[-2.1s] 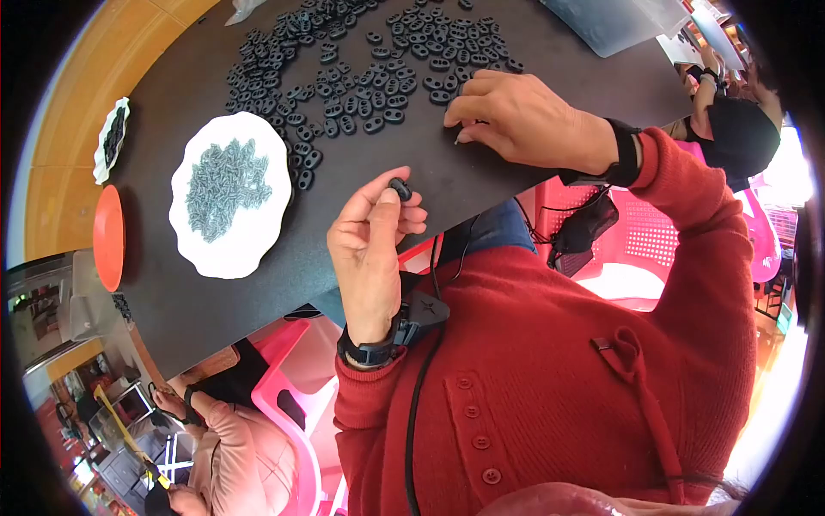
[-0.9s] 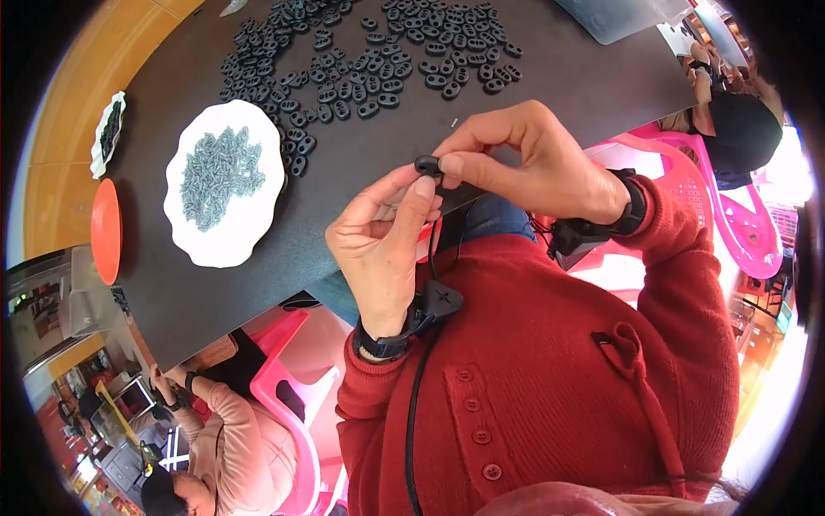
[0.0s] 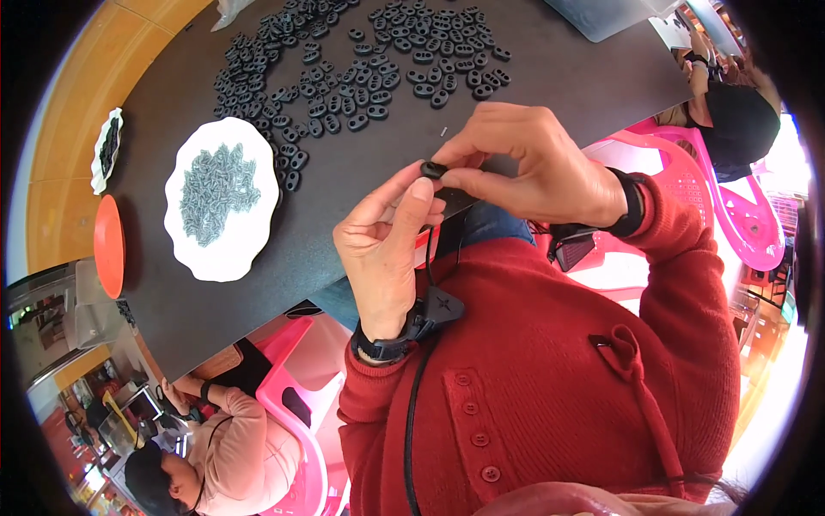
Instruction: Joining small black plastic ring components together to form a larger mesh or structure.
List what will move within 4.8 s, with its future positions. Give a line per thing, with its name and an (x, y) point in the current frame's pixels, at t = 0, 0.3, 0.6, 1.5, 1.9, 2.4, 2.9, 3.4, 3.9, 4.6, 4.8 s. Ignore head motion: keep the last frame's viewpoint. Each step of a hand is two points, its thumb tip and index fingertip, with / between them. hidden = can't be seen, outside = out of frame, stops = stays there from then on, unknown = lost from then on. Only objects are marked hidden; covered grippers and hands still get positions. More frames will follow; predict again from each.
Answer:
black oval cord-lock housing: (433, 169) (431, 177) (430, 181) (426, 181) (431, 187) (419, 183) (409, 169) (390, 183) (362, 188) (352, 196) (352, 196)
black cord-lock plunger insert: hidden hidden hidden hidden hidden hidden (442, 113) (441, 116) (429, 182) (402, 333) (409, 327)
left hand: (418, 199)/(414, 178) (413, 199)/(415, 178) (416, 201)/(418, 177) (426, 198)/(416, 178) (434, 203)/(422, 178) (422, 200)/(412, 181) (418, 180)/(412, 163) (404, 204)/(392, 182) (365, 215)/(352, 196) (401, 336)/(415, 326) (428, 380)/(437, 364)
right hand: (453, 190)/(443, 170) (454, 199)/(443, 172) (452, 199)/(444, 177) (444, 177)/(453, 182) (442, 182)/(450, 182) (458, 166)/(464, 175) (486, 131)/(484, 133) (460, 125)/(449, 116) (419, 129)/(423, 121) (433, 340)/(432, 336) (452, 370)/(454, 353)

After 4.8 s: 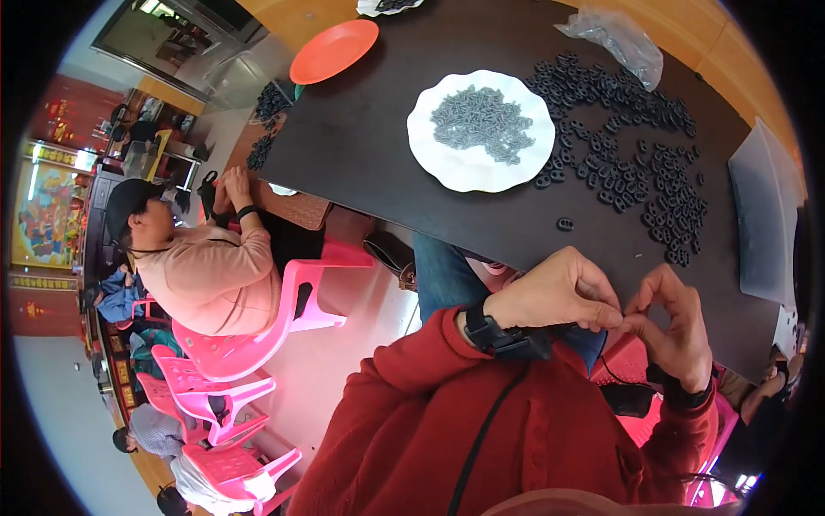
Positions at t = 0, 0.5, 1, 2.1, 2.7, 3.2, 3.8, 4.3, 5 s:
black cord-lock plunger insert: (626, 295) (643, 295) hidden (697, 276) (692, 278) (698, 280) (691, 281) (685, 275) (681, 276)
small metal spring: (638, 254) (638, 254) (638, 254) (638, 254) (638, 254) (642, 263) (646, 275) (643, 273) (649, 268)
left hand: (617, 328)/(614, 329) (639, 302)/(636, 306) (655, 291)/(655, 297) (678, 275)/(675, 269) (666, 264)/(665, 251) (666, 262)/(665, 259) (677, 275)/(673, 280) (671, 272)/(667, 275) (672, 270)/(666, 271)
right hand: (621, 337)/(641, 322) (633, 322)/(646, 304) (666, 305)/(666, 304) (696, 282)/(693, 284) (693, 283)/(690, 287) (698, 287)/(697, 288) (693, 287)/(691, 288) (687, 282)/(685, 284) (682, 280)/(681, 283)

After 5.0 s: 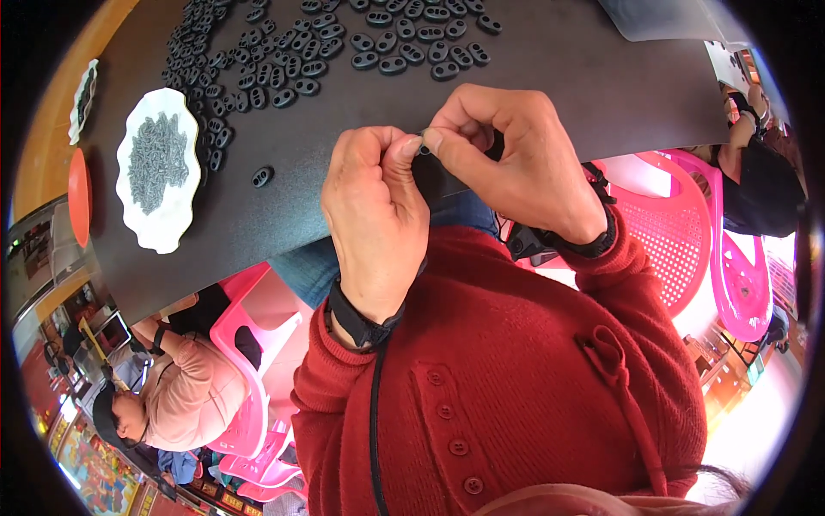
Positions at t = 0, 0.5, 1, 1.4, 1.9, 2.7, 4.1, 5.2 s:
black oval cord-lock housing: (262, 177) (262, 177) (262, 177) (262, 177) (262, 177) (269, 178) (363, 172) (397, 198)
black cord-lock plunger insert: (424, 146) (435, 115) (443, 118) (422, 136) (416, 144) (402, 146) (395, 170) (410, 204)
small metal spring: (416, 132) (417, 124) (422, 127) (411, 141) (413, 143) (406, 140) (384, 168) hidden
left hand: (396, 148)/(390, 157) (371, 132)/(403, 135) (379, 141)/(399, 143) (401, 153)/(402, 154) (373, 184)/(376, 164) (254, 211)/(245, 202) (348, 212)/(347, 164) (370, 224)/(385, 194)
right hand: (429, 151)/(441, 152) (443, 123)/(450, 135) (451, 128)/(458, 140) (431, 146)/(440, 154) (427, 158)/(430, 164) (411, 161)/(416, 168) (406, 177)/(418, 185) (412, 217)/(366, 194)

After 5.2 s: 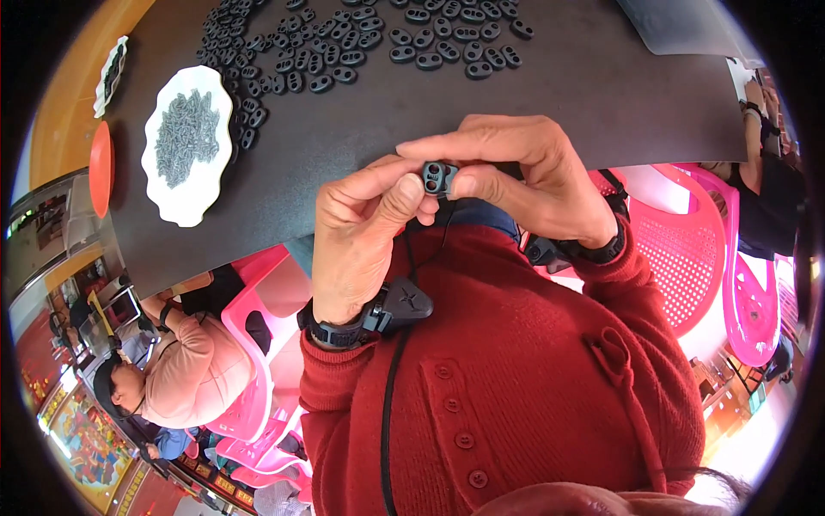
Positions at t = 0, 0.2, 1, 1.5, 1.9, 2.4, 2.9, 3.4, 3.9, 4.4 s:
black oval cord-lock housing: (433, 178) (435, 187) (425, 206) (423, 209) (423, 191) (446, 151) (680, 93) hidden hidden hidden
black cord-lock plunger insert: (449, 179) (451, 186) (439, 206) (437, 208) (436, 190) (455, 161) (579, 128) hidden hidden hidden
left hand: (410, 195)/(425, 170) (406, 200)/(430, 180) (405, 219)/(425, 199) (409, 220)/(429, 200) (407, 203)/(427, 184) (419, 167)/(446, 154) (507, 133)/(531, 153) (390, 132)/(428, 129) (302, 166)/(343, 153) (279, 194)/(309, 159)
right hand: (450, 192)/(410, 165) (452, 197)/(411, 179) (431, 237)/(415, 197) (425, 234)/(413, 196) (421, 216)/(411, 180) (457, 211)/(445, 131) (609, 167)/(614, 115) unknown

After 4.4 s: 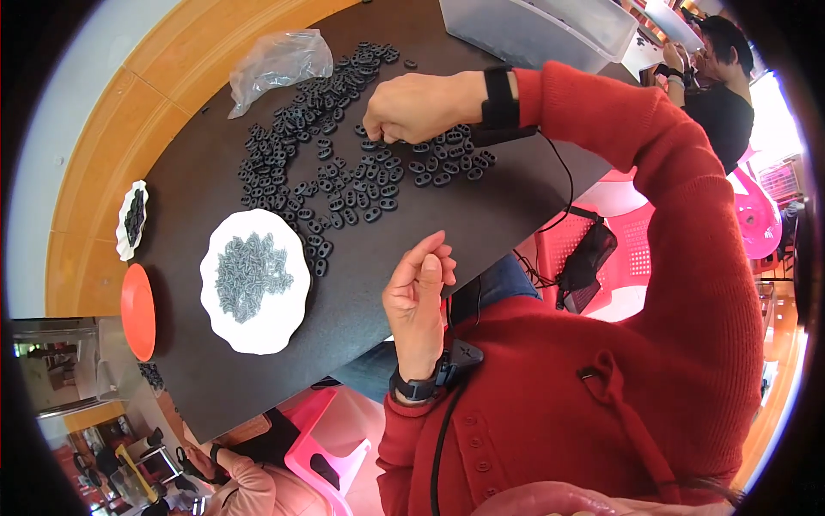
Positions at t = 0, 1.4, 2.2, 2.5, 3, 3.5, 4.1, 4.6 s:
black cord-lock plunger insert: hidden hidden (478, 247) (489, 229) (496, 209) (506, 195) (494, 204) (483, 216)
left hand: (428, 271)/(437, 249) (441, 260)/(445, 245) (460, 260)/(460, 249) (473, 244)/(464, 227) (484, 221)/(474, 206) (421, 238)/(408, 225) (315, 300)/(295, 288) (317, 298)/(298, 299)
right hand: (387, 151)/(379, 148) (417, 144)/(416, 137) (496, 268)/(486, 246) (504, 250)/(491, 226) (512, 226)/(502, 206) (517, 216)/(511, 196) (502, 226)/(498, 209) (491, 235)/(489, 219)

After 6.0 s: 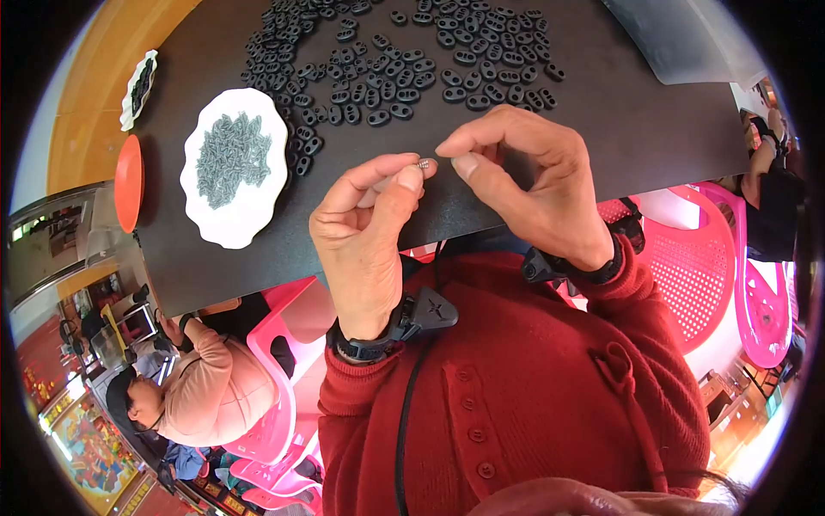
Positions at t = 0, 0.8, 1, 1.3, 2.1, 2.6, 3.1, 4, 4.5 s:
black cord-lock plunger insert: hidden hidden hidden hidden (534, 140) (516, 188) (515, 184) (518, 187) (531, 190)
small metal spring: (421, 165) (438, 178) (449, 182) (464, 189) (468, 182) (497, 183) (492, 184) (507, 186) hidden
small metal spring: (427, 164) (444, 176) (465, 167) (492, 155) (502, 112) stops
left hand: (406, 190)/(402, 168) (429, 198)/(424, 180) (448, 198)/(446, 187) (453, 201)/(450, 204) (451, 195)/(454, 191) (478, 195)/(483, 192) (474, 194)/(478, 190) (488, 198)/(493, 196) (506, 198)/(507, 195)
right hand: (462, 178)/(443, 165) (456, 197)/(448, 188) (469, 198)/(468, 190) (511, 166)/(514, 163) (535, 168)/(526, 137) (512, 221)/(510, 183) (511, 216)/(507, 182) (518, 214)/(513, 183) (529, 213)/(522, 186)

